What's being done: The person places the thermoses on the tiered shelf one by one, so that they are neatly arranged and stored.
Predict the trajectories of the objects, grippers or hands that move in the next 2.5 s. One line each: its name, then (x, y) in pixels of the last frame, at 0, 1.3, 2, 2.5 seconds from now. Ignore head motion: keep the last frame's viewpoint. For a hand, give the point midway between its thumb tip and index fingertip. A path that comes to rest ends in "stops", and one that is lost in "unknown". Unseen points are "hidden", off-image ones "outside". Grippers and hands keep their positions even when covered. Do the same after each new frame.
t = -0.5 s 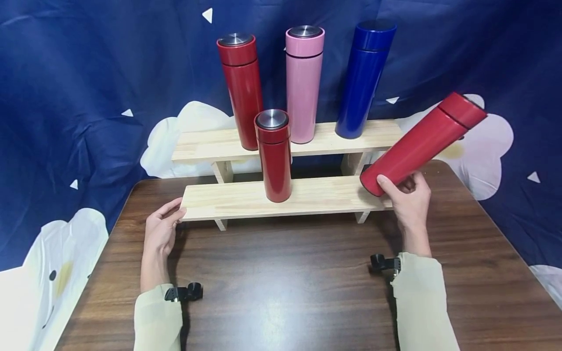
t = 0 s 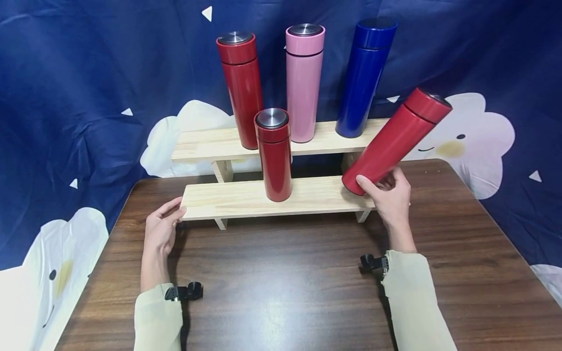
red thermos with steel top: (396, 142) (344, 148) (333, 151) (334, 152)
right hand: (374, 169) (339, 172) (333, 174) (333, 174)

